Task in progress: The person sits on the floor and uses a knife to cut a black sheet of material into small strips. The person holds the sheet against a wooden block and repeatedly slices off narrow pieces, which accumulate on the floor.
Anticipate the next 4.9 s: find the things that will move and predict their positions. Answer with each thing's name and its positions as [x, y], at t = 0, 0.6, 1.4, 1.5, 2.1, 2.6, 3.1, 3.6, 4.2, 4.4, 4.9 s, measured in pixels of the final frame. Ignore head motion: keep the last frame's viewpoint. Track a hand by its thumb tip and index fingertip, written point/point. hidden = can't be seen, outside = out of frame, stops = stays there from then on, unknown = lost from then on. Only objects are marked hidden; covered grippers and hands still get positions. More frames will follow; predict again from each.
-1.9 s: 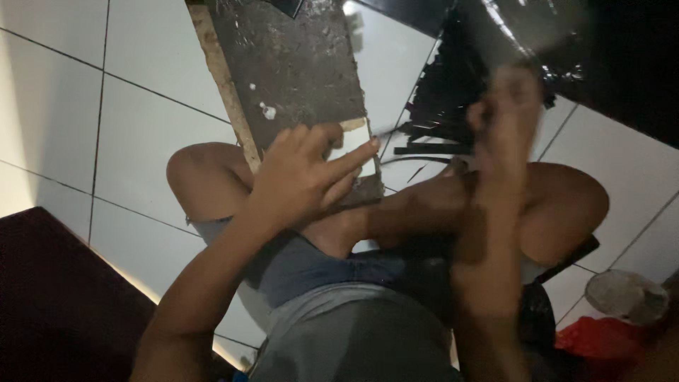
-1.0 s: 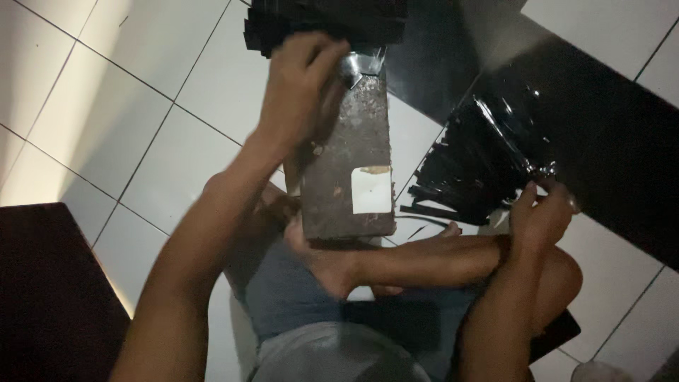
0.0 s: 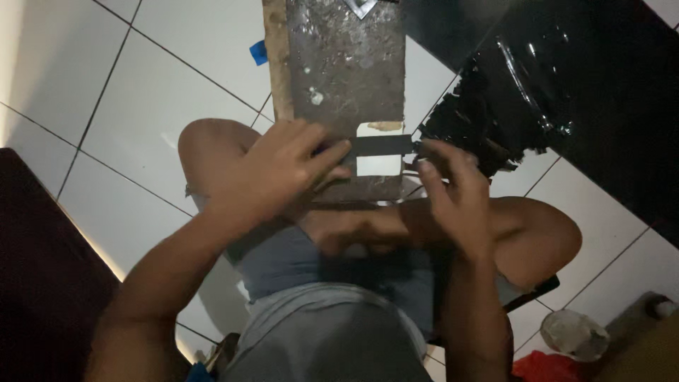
black plastic strip: [345, 147] [334, 149] [334, 151] [335, 151] [335, 157] [350, 162] [371, 161] [383, 159] [395, 160] [406, 154] [387, 169]
left hand: [341, 176]/[345, 146] [374, 165]/[380, 146] [377, 163]/[384, 147] [369, 170]/[382, 153] [366, 170]/[381, 153] [366, 174]/[386, 152] [360, 168]/[381, 156] [363, 167]/[385, 152] [374, 164]/[394, 145] [373, 168]/[404, 146] [403, 175]/[410, 157]
right hand: [429, 164]/[430, 146] [399, 160]/[400, 144] [404, 163]/[402, 148] [408, 166]/[403, 148] [423, 157]/[418, 140] [410, 138]/[408, 152] [419, 132]/[417, 146] [418, 123]/[414, 137] [414, 120]/[414, 136] [425, 122]/[425, 133] [572, 217]/[569, 221]

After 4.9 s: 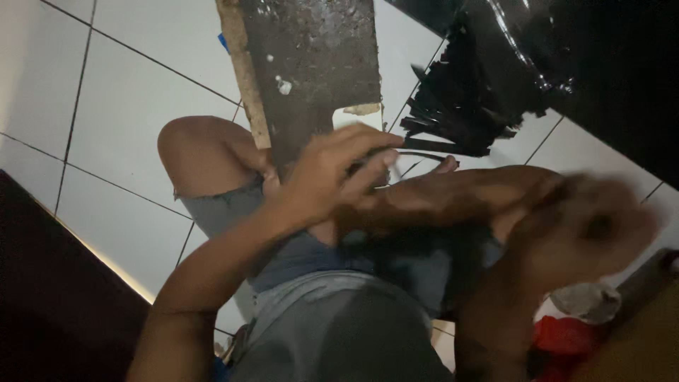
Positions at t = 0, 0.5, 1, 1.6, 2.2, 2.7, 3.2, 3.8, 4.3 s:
black plastic strip: [373, 156] [309, 139] [311, 142] [316, 148] [352, 142] [366, 145] [374, 142] [380, 142] [389, 140]
left hand: [391, 162]/[398, 140] [331, 155]/[356, 125] [349, 159]/[358, 140] [352, 168]/[365, 143] [335, 164]/[358, 140] [343, 160]/[365, 143] [349, 157]/[366, 139] [354, 177]/[364, 139] [352, 163]/[368, 139]
right hand: [578, 193]/[575, 198] [392, 163]/[388, 149] [382, 149]/[379, 135] [408, 152]/[392, 133] [399, 116]/[397, 131] [404, 113]/[402, 128] [403, 102]/[404, 122] [406, 91]/[406, 109] [405, 90]/[408, 106]

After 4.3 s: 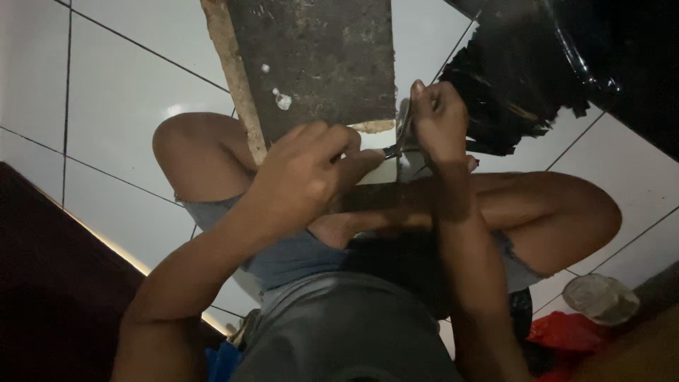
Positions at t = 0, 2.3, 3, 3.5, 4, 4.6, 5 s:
black plastic strip: hidden hidden [347, 157] [360, 145] [339, 139] [319, 164] [318, 171]
black plastic strip: hidden hidden hidden hidden [322, 64] [342, 82] [342, 82]
left hand: [358, 180]/[377, 155] [329, 14]/outside [357, 179]/[368, 154] [350, 152]/[351, 140] [332, 89]/[334, 72] [364, 168]/[368, 153] [355, 182]/[366, 172]
right hand: [418, 84]/[420, 101] [568, 122]/[566, 117] [410, 163]/[421, 138] [411, 146]/[411, 133] [399, 142]/[397, 129] [395, 167]/[384, 152] [409, 177]/[382, 164]

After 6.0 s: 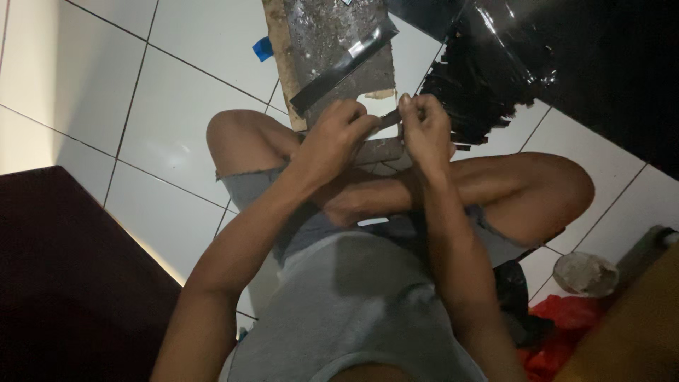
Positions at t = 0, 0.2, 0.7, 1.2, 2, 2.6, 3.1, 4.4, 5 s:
black plastic strip: [371, 125] [378, 124] [388, 128] [396, 128] [412, 110] [359, 122] [321, 137] [333, 145] [363, 137]
left hand: [370, 133]/[376, 124] [368, 135]/[375, 124] [370, 139]/[378, 129] [373, 143]/[384, 130] [370, 155]/[395, 126] [354, 120]/[337, 71] [352, 144]/[352, 125] [372, 143]/[372, 131] [356, 146]/[366, 136]
right hand: [404, 98]/[405, 111] [406, 97]/[406, 110] [410, 95]/[410, 108] [415, 93]/[415, 106] [454, 73]/[455, 83] [407, 114]/[420, 84] [375, 134]/[372, 123] [392, 120]/[392, 125] [395, 110]/[395, 124]

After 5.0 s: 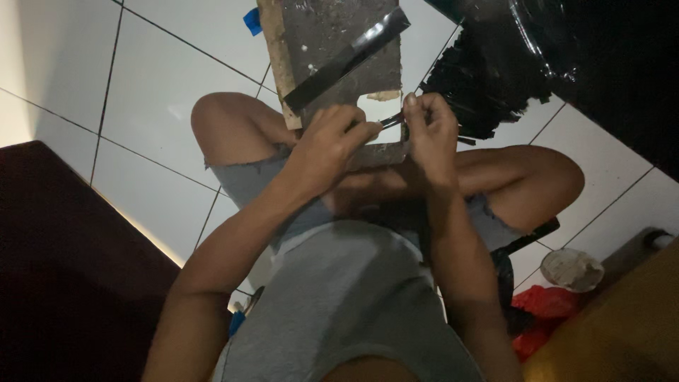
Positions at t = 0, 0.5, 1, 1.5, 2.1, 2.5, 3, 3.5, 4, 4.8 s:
black plastic strip: [373, 126] [389, 123] [399, 121] [406, 117] [405, 112] [414, 96] [527, 94] hidden hidden hidden
black plastic strip: [347, 60] [347, 60] [347, 60] [347, 60] [347, 60] [347, 60] [347, 60] [336, 65] [338, 123] [333, 126]
left hand: [366, 138]/[377, 127] [374, 136]/[384, 126] [381, 136]/[386, 126] [385, 137]/[390, 126] [389, 137]/[397, 125] [390, 142]/[411, 122] [377, 121]/[392, 99] [362, 78]/[362, 60] [346, 142]/[365, 120] [356, 138]/[368, 124]
right hand: [409, 98]/[407, 113] [415, 89]/[414, 104] [415, 80]/[418, 95] [416, 72]/[420, 87] [410, 66]/[417, 79] [424, 59]/[427, 71] [557, 91]/[559, 89] [507, 112]/[509, 108] [401, 121]/[399, 109] [390, 134]/[382, 123]

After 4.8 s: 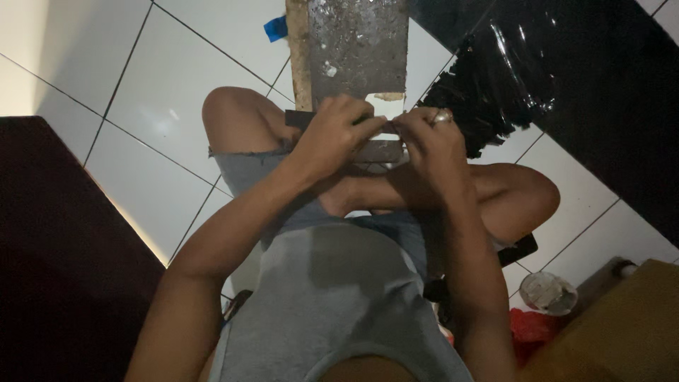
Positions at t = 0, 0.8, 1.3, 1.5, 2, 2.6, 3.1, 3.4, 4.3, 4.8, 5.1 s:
black plastic strip: [345, 123] [362, 127] [390, 126] [397, 127] [404, 127] [410, 120] [466, 111] [415, 109] [344, 122] [342, 124] [349, 130]
left hand: [370, 131]/[383, 119] [392, 131]/[398, 121] [390, 129]/[401, 121] [395, 132]/[404, 123] [395, 132]/[405, 125] [395, 136]/[410, 125] [403, 138]/[421, 120] [418, 121]/[426, 108] [378, 138]/[383, 124] [371, 137]/[384, 125] [376, 141]/[391, 127]
right hand: [403, 130]/[397, 118] [414, 108]/[414, 117] [427, 102]/[422, 114] [428, 99]/[425, 113] [428, 94]/[427, 107] [425, 92]/[426, 103] [531, 98]/[529, 104] [421, 183]/[435, 172] [402, 133]/[404, 120] [413, 141]/[402, 123] [430, 130]/[421, 113]

